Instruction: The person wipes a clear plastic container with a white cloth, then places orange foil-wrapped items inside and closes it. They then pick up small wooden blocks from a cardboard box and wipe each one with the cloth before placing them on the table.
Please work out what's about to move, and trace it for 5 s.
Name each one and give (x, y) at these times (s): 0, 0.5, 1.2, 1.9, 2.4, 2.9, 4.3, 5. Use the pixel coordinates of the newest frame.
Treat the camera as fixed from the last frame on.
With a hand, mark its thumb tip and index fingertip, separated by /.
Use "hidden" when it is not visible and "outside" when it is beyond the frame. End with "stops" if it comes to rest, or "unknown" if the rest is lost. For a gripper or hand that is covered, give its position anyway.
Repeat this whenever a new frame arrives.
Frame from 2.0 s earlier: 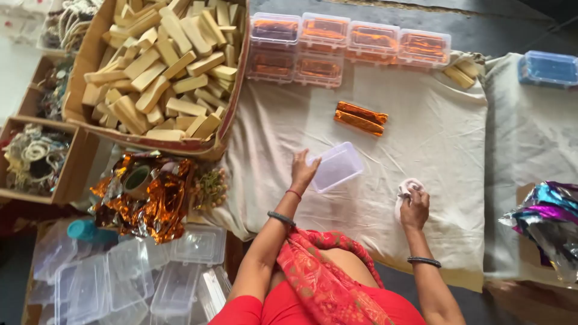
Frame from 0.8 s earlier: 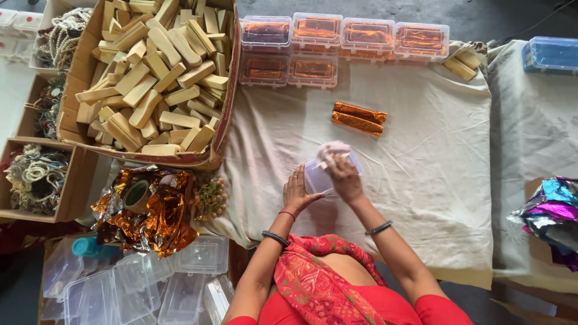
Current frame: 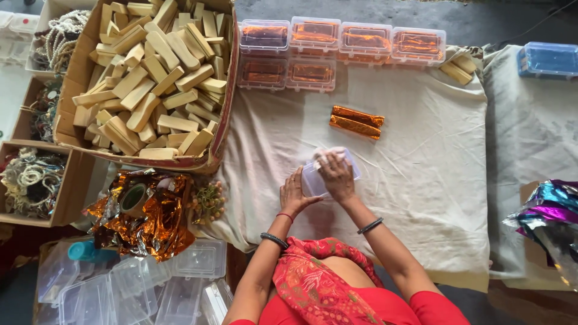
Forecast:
white wiping cloth: (329, 156) (350, 167) (360, 160) (364, 174) (320, 174) (317, 172) (356, 169) (362, 188)
left hand: (322, 200)/(301, 166) (323, 202)/(301, 165) (323, 202)/(301, 166) (325, 185)/(311, 171) (322, 185)/(314, 173) (318, 188)/(314, 176) (321, 188)/(314, 181) (300, 174)/(297, 176)
right hand: (317, 172)/(317, 158) (343, 184)/(345, 172) (352, 165)/(358, 154) (362, 175)/(363, 175) (325, 192)/(320, 184) (324, 182)/(315, 177) (355, 178)/(356, 174) (364, 175)/(365, 173)

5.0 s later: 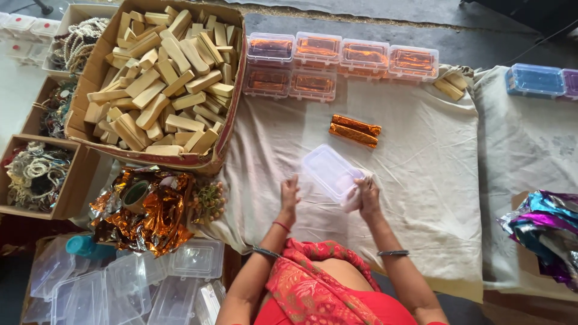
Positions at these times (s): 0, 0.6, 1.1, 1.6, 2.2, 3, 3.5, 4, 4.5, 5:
clear plastic hinged container: (332, 173) (321, 178) (325, 179) (332, 177) (322, 179) (329, 178) (329, 177) (331, 176) (331, 177) (320, 169)
white wiping cloth: (358, 192) (354, 201) (350, 161) (320, 178) (344, 161) (361, 171) (392, 184) (392, 184) (391, 177) (386, 179)
left hand: (298, 177)/(295, 179) (300, 173)/(296, 166) (322, 202)/(298, 168) (311, 199)/(301, 170) (316, 203)/(299, 168) (315, 203)/(299, 168) (317, 201)/(300, 167) (317, 202)/(301, 165) (316, 173)/(310, 163) (296, 150)/(300, 152)
right hand: (359, 178)/(360, 176) (358, 182)/(352, 181) (339, 176)/(344, 164) (309, 193)/(307, 180) (335, 170)/(332, 159) (370, 187)/(362, 175) (349, 192)/(347, 192) (355, 186)/(352, 187) (376, 178)/(376, 168) (389, 199)/(382, 179)

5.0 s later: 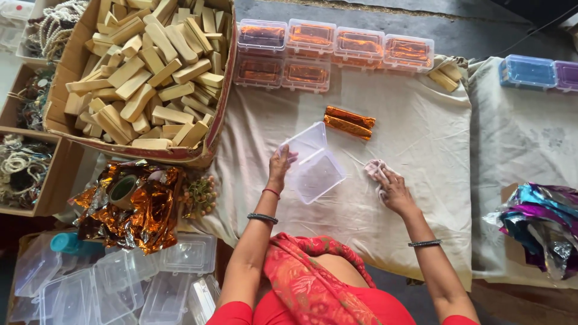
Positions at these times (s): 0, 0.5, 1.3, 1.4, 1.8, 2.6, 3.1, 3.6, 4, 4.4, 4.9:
clear plastic hinged container: (312, 164) (310, 173) (307, 171) (306, 169) (296, 163) (309, 155) (307, 158) (308, 158) (330, 163) (335, 167) (299, 158)
white wiping cloth: (377, 173) (369, 154) (318, 150) (316, 160) (306, 164) (301, 178) (311, 177) (293, 205) (317, 178) (316, 176) (314, 174)
left hand: (287, 146)/(292, 148) (276, 156)/(293, 157) (282, 153)/(300, 151) (284, 152)/(301, 149) (283, 156)/(288, 150) (291, 164)/(298, 164) (292, 164)/(294, 159) (291, 159)/(291, 160) (310, 174)/(312, 165) (314, 179)/(318, 169) (282, 165)/(287, 163)
right hand: (380, 194)/(374, 174) (377, 165)/(370, 150) (321, 155)/(318, 141) (316, 163)/(316, 149) (314, 175)/(311, 165) (296, 184)/(297, 176) (313, 174)/(313, 163) (293, 199)/(286, 195) (313, 176)/(315, 171) (306, 194)/(308, 196) (319, 171)/(315, 165)

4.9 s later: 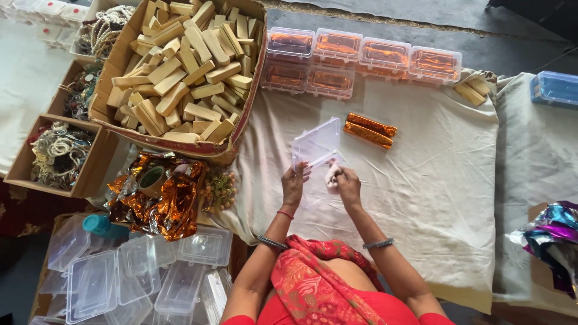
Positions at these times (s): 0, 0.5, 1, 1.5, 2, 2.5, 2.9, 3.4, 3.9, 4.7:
clear plastic hinged container: (320, 158) (323, 163) (348, 173) (333, 168) (303, 167) (328, 175) (331, 183) (334, 165) (336, 167) (333, 175)
white wiping cloth: (333, 176) (315, 215) (331, 187) (312, 221) (357, 215) (436, 205) stops
left hand: (302, 164)/(308, 162) (309, 158)/(310, 160) (334, 173)/(329, 173) (323, 172)/(320, 170) (283, 162)/(289, 165) (305, 168)/(313, 172) (310, 174)/(315, 176) (325, 184)/(312, 165) stops
right hand: (339, 174)/(335, 168) (314, 208)/(301, 201) (336, 195)/(327, 182) (312, 206)/(307, 200) (364, 213)/(356, 208) (399, 199)/(406, 190) (359, 196)/(360, 194) (355, 186)/(357, 186) (381, 155)/(382, 154) (378, 140)/(382, 133)

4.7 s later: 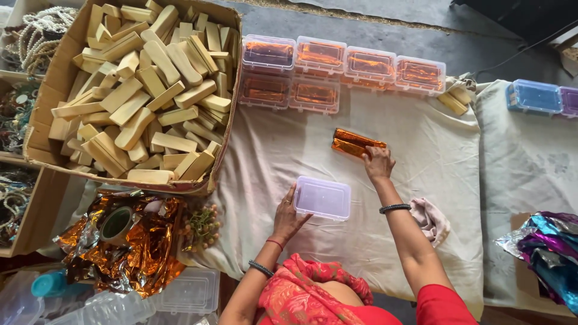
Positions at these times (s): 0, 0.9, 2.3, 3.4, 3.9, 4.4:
clear plastic hinged container: (322, 198) (325, 196) (333, 191) stops
orange foil-wrapped bar: (352, 150) (344, 251) (325, 213) (323, 216) (321, 217) (323, 224)
left hand: (313, 212)/(297, 185) (304, 199)/(304, 180) (299, 204)/(307, 182) (299, 204)/(300, 199) (301, 205)/(301, 205) (304, 208)/(304, 202)
right hand: (362, 154)/(366, 146) (353, 258)/(350, 250) (330, 216)/(332, 210) (340, 223)/(340, 214) (334, 223)/(332, 218) (339, 220)/(341, 207)

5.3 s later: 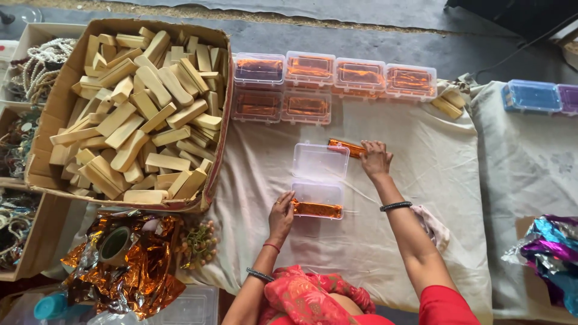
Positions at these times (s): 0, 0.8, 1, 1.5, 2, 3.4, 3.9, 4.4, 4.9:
clear plastic hinged container: (319, 182) (320, 184) (320, 186) (320, 186) (320, 186) (320, 186) (320, 186) (320, 186) (317, 203)
orange foil-wrapped bar: (350, 148) (372, 184) (365, 202) (331, 213) (321, 201) (318, 197) stops
left hand: (291, 204)/(293, 191) (294, 201)/(293, 188) (314, 202)/(316, 191) (325, 204)/(328, 201) (313, 193)/(314, 190) (302, 208)/(302, 191) (305, 206)/(301, 187) (289, 200)/(287, 189) (279, 194)/(290, 191)
right hand: (361, 154)/(362, 142) (374, 192)/(375, 187) (375, 212)/(365, 204) (336, 221)/(331, 216) (335, 210)/(333, 197) (340, 202)/(340, 195) (337, 198)/(338, 196) (345, 175)/(355, 162) (340, 204)/(342, 193)

